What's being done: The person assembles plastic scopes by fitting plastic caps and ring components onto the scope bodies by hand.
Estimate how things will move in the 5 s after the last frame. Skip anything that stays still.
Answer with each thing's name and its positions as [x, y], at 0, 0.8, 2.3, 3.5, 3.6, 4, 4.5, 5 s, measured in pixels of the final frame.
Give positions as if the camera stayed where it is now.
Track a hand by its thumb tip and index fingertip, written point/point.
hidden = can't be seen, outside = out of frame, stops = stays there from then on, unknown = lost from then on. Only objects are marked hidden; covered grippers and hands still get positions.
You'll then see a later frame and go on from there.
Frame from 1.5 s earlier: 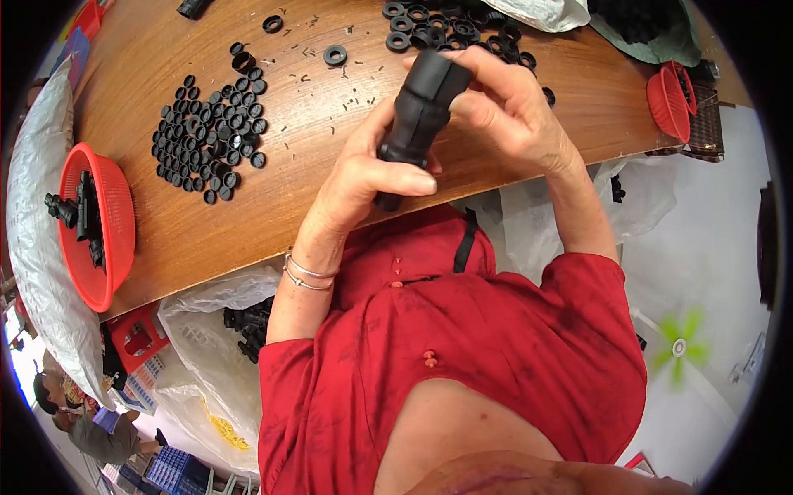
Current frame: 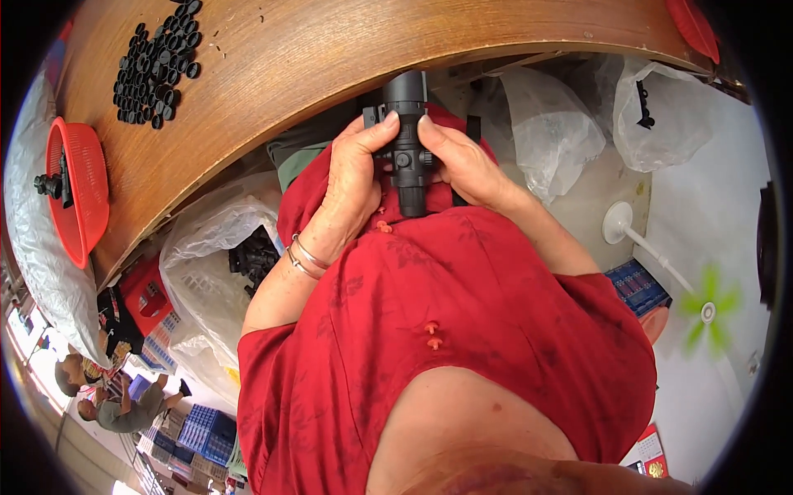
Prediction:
black plastic scope body: hidden hidden hidden outside [207, 1] outside outside outside
left hand: [394, 116]/[398, 114] [389, 96]/[393, 103] outside [257, 8]/outside [254, 12]/outside [258, 8]/outside [274, 4]/outside outside
right hand: [428, 112]/[402, 134] [413, 116]/[385, 133] [387, 26]/[378, 25] unknown

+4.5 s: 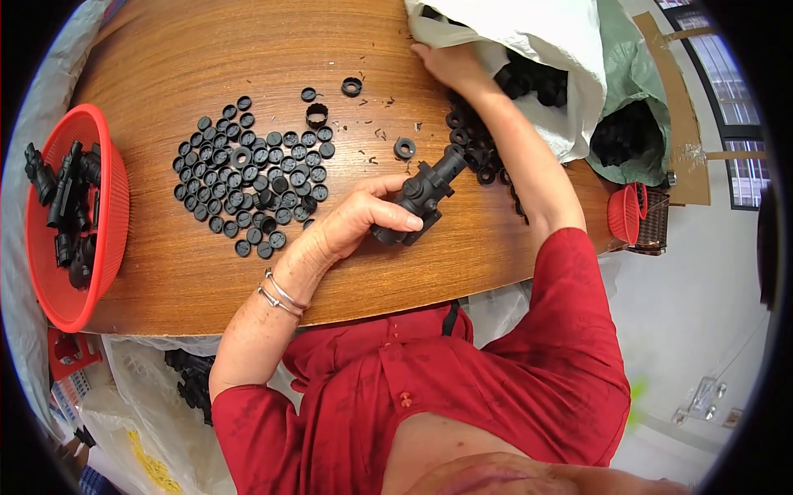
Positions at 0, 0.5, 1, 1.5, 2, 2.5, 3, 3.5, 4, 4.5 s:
black plastic scope body: [421, 196] [387, 165] [397, 214] [385, 206] [402, 270] [408, 272] [401, 278] [417, 273] [435, 285] [391, 292]
black ribbed sleeve: [437, 41] [437, 41] [437, 41] [437, 41] [437, 41] [437, 41] [453, 142] [478, 263] [482, 289] [427, 272]
black plastic end ring: [352, 87] [352, 87] [352, 87] [352, 87] [352, 87] [352, 87] [352, 87] [352, 87] [352, 87] [438, 188]
left hand: [423, 223]/[436, 200] [406, 180]/[405, 163] [393, 206]/[412, 195] [394, 218]/[392, 178] [405, 299]/[417, 232] [402, 303]/[411, 244] [389, 301]/[416, 237] [410, 308]/[414, 228] [410, 300]/[441, 233] [400, 303]/[372, 230]
right hand: [418, 48]/[422, 33] [416, 146]/[421, 130] [342, 81]/[335, 63] [398, 125]/[387, 115] [434, 242]/[422, 223] [426, 249]/[405, 230] [459, 135]/[458, 125] [450, 240]/[449, 234] [442, 269]/[438, 237] [446, 204]/[449, 200]

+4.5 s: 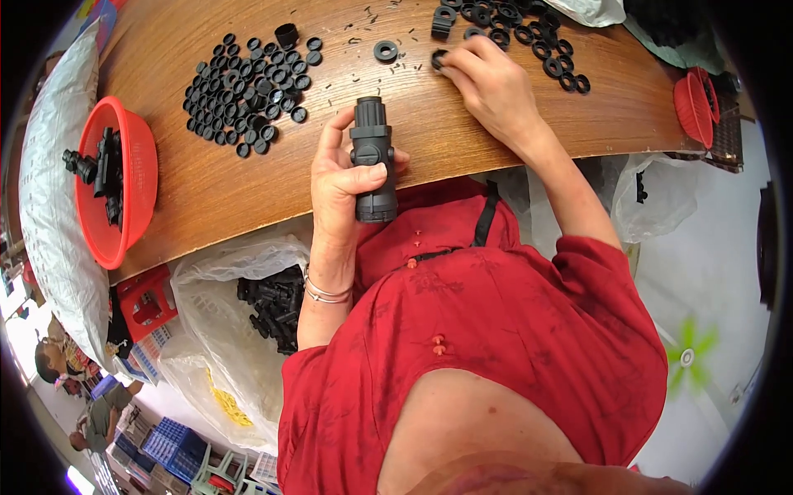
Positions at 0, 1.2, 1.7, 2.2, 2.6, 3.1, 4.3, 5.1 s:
black plastic scope body: [373, 161] [461, 86] [444, 78] [443, 84] [471, 84] [400, 122] [312, 136] [335, 132]
black ribbed sleeve: [370, 115] hidden hidden hidden hidden [380, 86] [269, 111] [309, 101]
black plastic end ring: [440, 59] hidden hidden hidden [455, 121] [370, 72] [265, 98] [310, 80]
small black plastic cap: [313, 58] [313, 58] [313, 58] [313, 58] [313, 58] [313, 58] [320, 60] [337, 141]
left hand: [395, 176]/[363, 109] [450, 113]/[435, 92] [435, 110]/[430, 84] [464, 50]/[470, 31] [409, 36]/[438, 25] [381, 110]/[396, 88] [270, 131]/[300, 103] [316, 112]/[324, 89]
right hand: [449, 72]/[451, 66] [479, 106]/[467, 58] [464, 93]/[455, 54] [459, 90]/[454, 61] [475, 100]/[461, 65] [425, 190]/[428, 143] [327, 60]/[325, 45] [354, 143]/[352, 125]

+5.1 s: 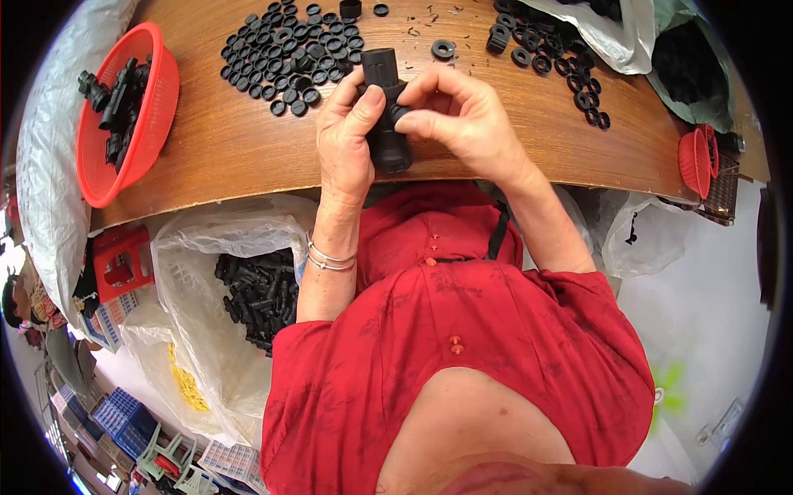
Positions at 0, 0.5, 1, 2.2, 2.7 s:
black plastic scope body: [385, 111] [392, 106] [380, 78] [450, 95] [457, 136]
black ribbed sleeve: [380, 71] [389, 81] [358, 46] hidden hidden
black plastic end ring: [378, 54] [388, 66] [348, 35] hidden hidden
left hand: [376, 86]/[383, 69] [442, 140]/[403, 84] [369, 67]/[371, 53] [490, 137]/[453, 65] [484, 183]/[476, 123]
right hand: [406, 125]/[408, 107] [423, 135]/[426, 129] [399, 130]/[422, 76] outside [505, 137]/[501, 134]

